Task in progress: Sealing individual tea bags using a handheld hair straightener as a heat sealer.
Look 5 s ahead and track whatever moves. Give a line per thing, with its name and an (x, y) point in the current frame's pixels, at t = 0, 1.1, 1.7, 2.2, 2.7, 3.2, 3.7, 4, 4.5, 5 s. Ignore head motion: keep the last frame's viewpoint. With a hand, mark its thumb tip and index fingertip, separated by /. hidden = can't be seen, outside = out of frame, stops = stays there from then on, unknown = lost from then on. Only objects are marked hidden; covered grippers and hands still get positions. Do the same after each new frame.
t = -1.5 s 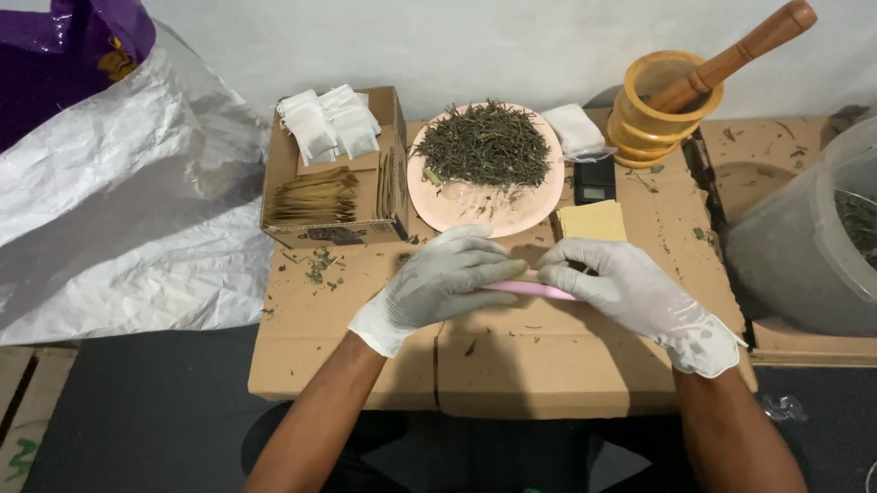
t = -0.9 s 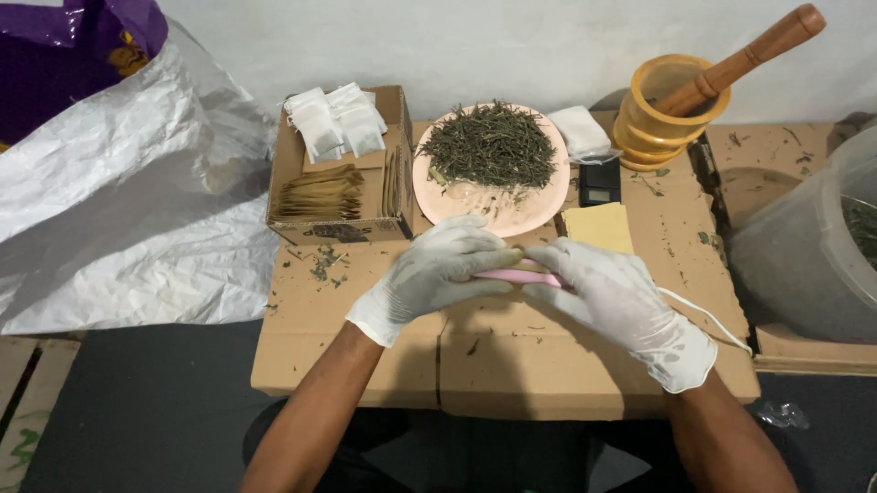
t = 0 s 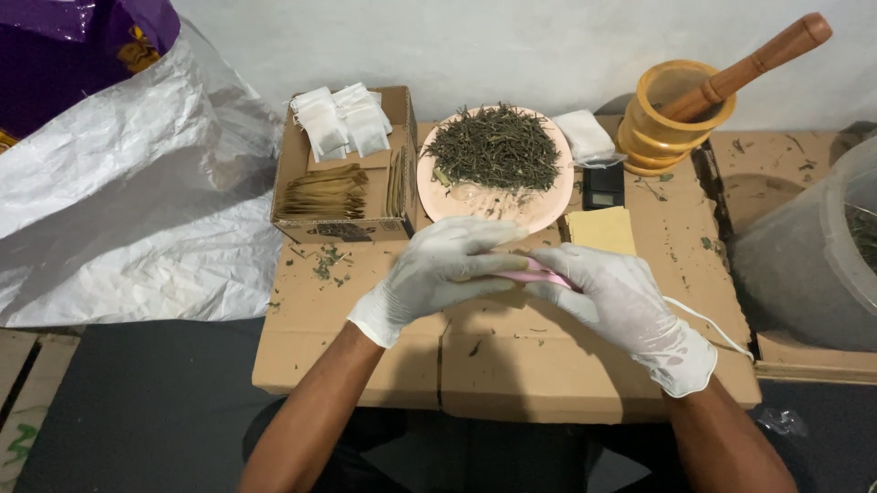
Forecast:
pink hair straightener: (545, 275) (547, 255) (551, 254) (548, 255) (545, 257) (547, 257) (545, 256) (542, 256) (535, 264) (591, 241)
brown paper pouch: (521, 260) (506, 283) (510, 284) (508, 284) (506, 286) (507, 290) (505, 291) (502, 292) (491, 297) (458, 274)
left hand: (520, 284)/(532, 264) (520, 297)/(520, 274) (523, 295)/(521, 279) (522, 288)/(519, 279) (533, 286)/(530, 269) (543, 279)/(540, 261) (535, 279)/(531, 266) (531, 280)/(525, 271) (484, 265)/(499, 272) (434, 263)/(444, 248)
right hand: (534, 286)/(526, 261) (541, 264)/(532, 243) (542, 263)/(535, 241) (544, 268)/(538, 242) (542, 266)/(534, 245) (543, 268)/(534, 245) (540, 269)/(533, 247) (537, 267)/(527, 248) (529, 275)/(520, 252) (599, 265)/(593, 214)

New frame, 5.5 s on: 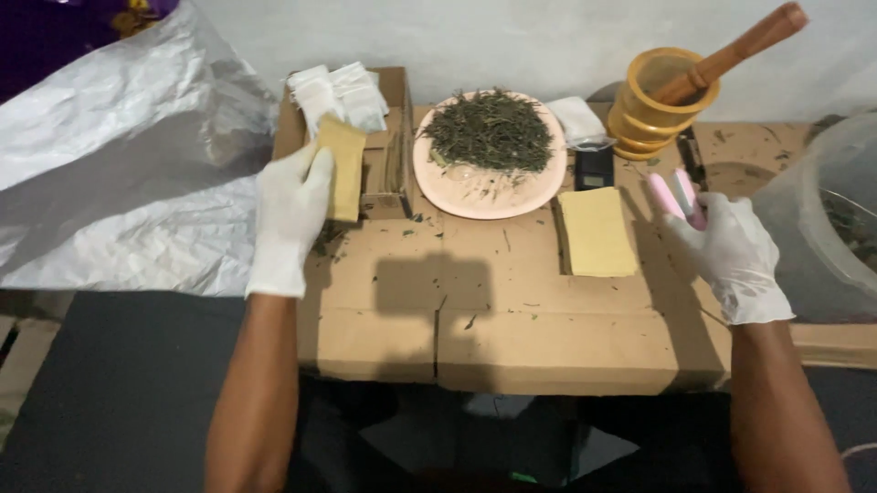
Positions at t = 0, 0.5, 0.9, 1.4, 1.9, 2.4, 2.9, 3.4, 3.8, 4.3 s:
pink hair straightener: (684, 208) (665, 218) (662, 221) (658, 219) (656, 222) (655, 227) (663, 237) stops
brown paper pouch: (340, 168) (371, 108) (383, 124) (395, 146) (398, 150) hidden hidden hidden hidden hidden
left hand: (323, 153)/(333, 163) (357, 114)/(360, 133) (371, 126)/(373, 146) (380, 145)/(382, 159) (384, 137)/(378, 158) (411, 125)/(415, 118) (465, 259)/(462, 251) (463, 257)/(462, 255) (461, 255)/(453, 264) (446, 252)/(446, 258)
right hand: (662, 209)/(697, 236) (653, 229)/(679, 239) (647, 231)/(672, 225) (642, 232)/(672, 212) (639, 233)/(673, 230) (657, 201)/(691, 189) (490, 254)/(485, 243) (485, 253)/(483, 246) (487, 254)/(484, 247) (488, 249)/(481, 241)

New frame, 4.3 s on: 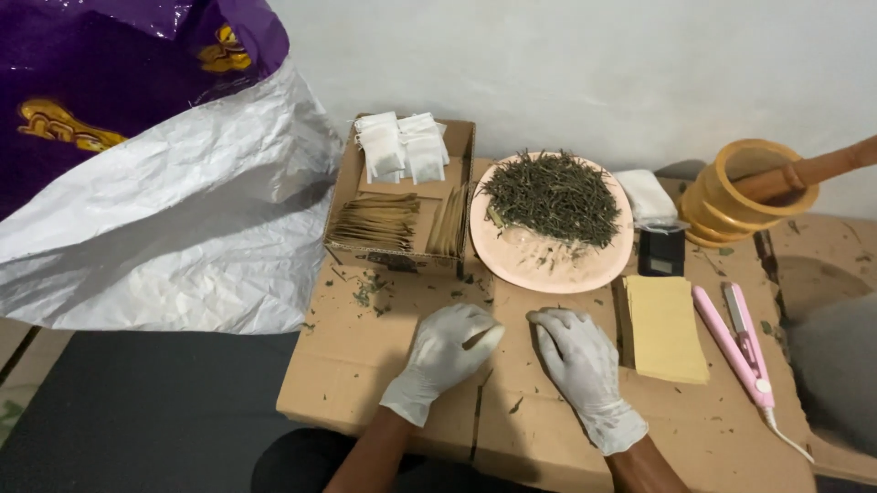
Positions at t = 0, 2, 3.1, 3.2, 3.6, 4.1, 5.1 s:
white tea bag: (382, 149) (392, 139) (556, 287) (557, 287) (555, 306) (542, 311) (532, 307)
left hand: (498, 329)/(496, 334) (411, 163)/(403, 172) (535, 317)/(508, 321) (528, 313)/(504, 318) (552, 344)/(540, 278) (533, 320)/(523, 265) (512, 313)/(519, 272)
right hand: (539, 327)/(532, 316) (538, 328)/(532, 315) (570, 284)/(558, 281) (574, 284)/(562, 280) (569, 294)/(555, 291) (562, 311)/(553, 300) (709, 345)/(752, 349)

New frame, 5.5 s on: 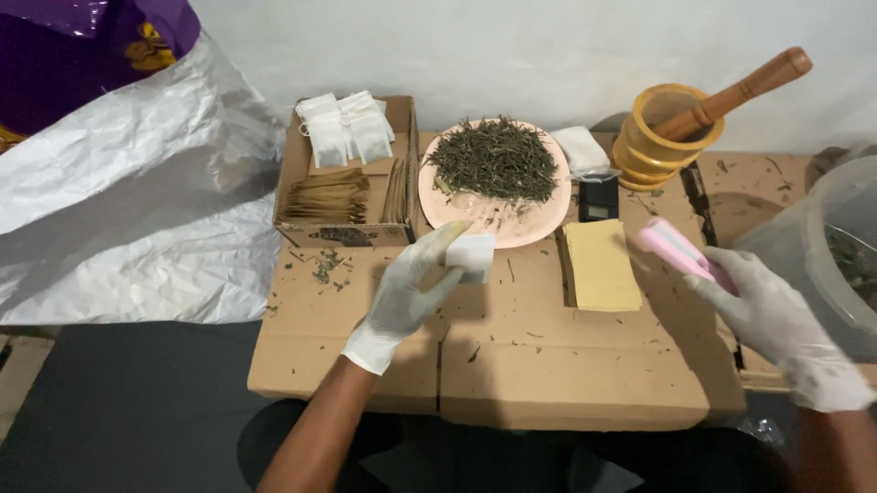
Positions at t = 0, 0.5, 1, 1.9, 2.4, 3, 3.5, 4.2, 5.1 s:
pink hair straightener: (688, 259) (595, 289) (561, 291) (547, 287) (525, 290) (515, 280) stops
white tea bag: (470, 257) (514, 291) (527, 304) (516, 302) hidden hidden hidden hidden hidden
left hand: (462, 267)/(461, 226) (508, 300)/(513, 258) (516, 307)/(524, 262) (510, 309)/(509, 258) (493, 303)/(496, 265) (489, 299)/(490, 257) (483, 302)/(483, 255) (486, 302)/(485, 256) (490, 300)/(488, 252)
right hand: (689, 277)/(701, 255) (600, 311)/(588, 273) (551, 305)/(543, 273) (541, 300)/(530, 269) (525, 304)/(513, 277) stops

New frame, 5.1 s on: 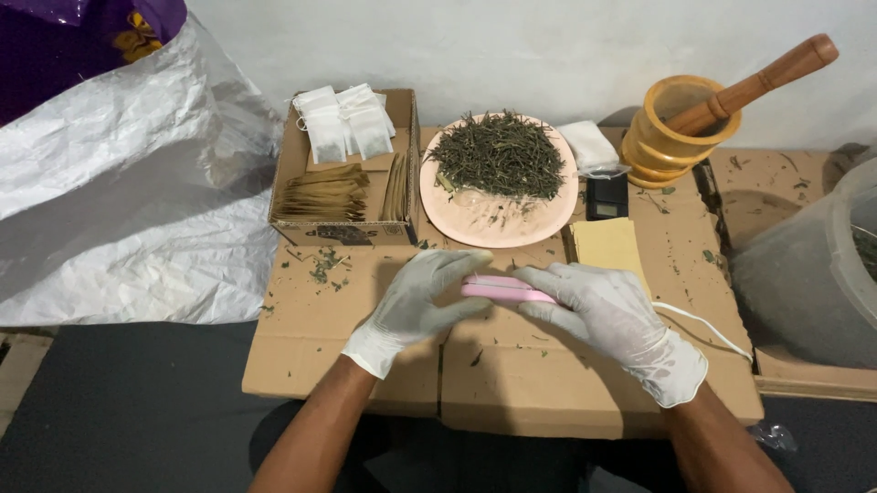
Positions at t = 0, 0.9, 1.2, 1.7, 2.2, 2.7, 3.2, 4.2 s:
pink hair straightener: (518, 290) (530, 275) (533, 268) (534, 269) (534, 269) stops
left hand: (493, 306)/(491, 256) (494, 290)/(459, 212) (498, 281)/(483, 233) (499, 282)/(501, 279) (500, 285)/(497, 279) (497, 284)/(496, 279) (506, 288)/(504, 275) (507, 295)/(504, 292)
right hand: (525, 307)/(516, 280) (527, 287)/(516, 256) (526, 282)/(518, 253) (520, 282)/(513, 255) stops

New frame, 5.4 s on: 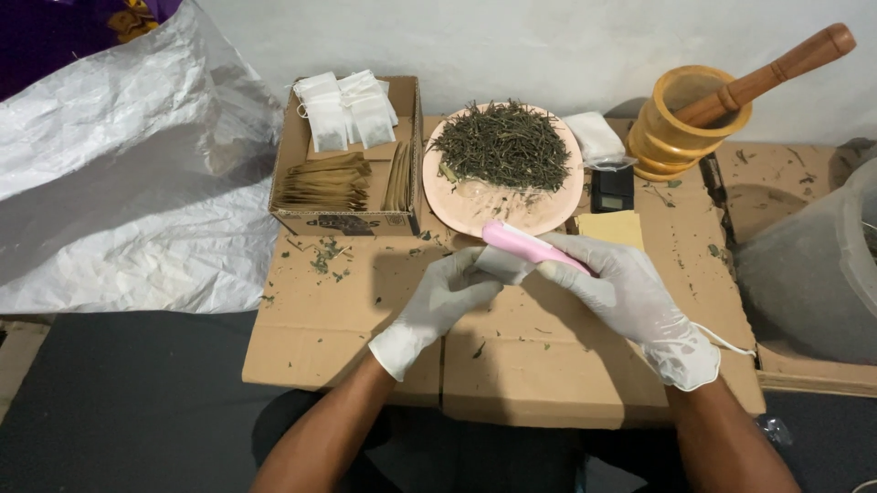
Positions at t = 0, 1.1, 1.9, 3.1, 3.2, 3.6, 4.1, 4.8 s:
pink hair straightener: (544, 252) (538, 255) (539, 255) (514, 264) (512, 266) (511, 266) (516, 267) (682, 218)
white tea bag: (503, 266) (502, 275) (504, 274) (497, 288) (495, 290) (494, 294) (492, 291) (450, 240)
left hand: (505, 288)/(512, 262) (510, 296)/(511, 275) (509, 274)/(514, 261) (502, 276)/(505, 272) (506, 274)/(507, 276) (505, 277)/(499, 290) (508, 278)/(498, 294) (460, 237)/(462, 237)
right hand: (533, 268)/(529, 237) (529, 267)/(521, 242) (527, 268)/(520, 241) (519, 284)/(514, 252) (517, 285)/(513, 253) (519, 286)/(512, 252) (520, 287)/(516, 242) (669, 242)/(692, 214)

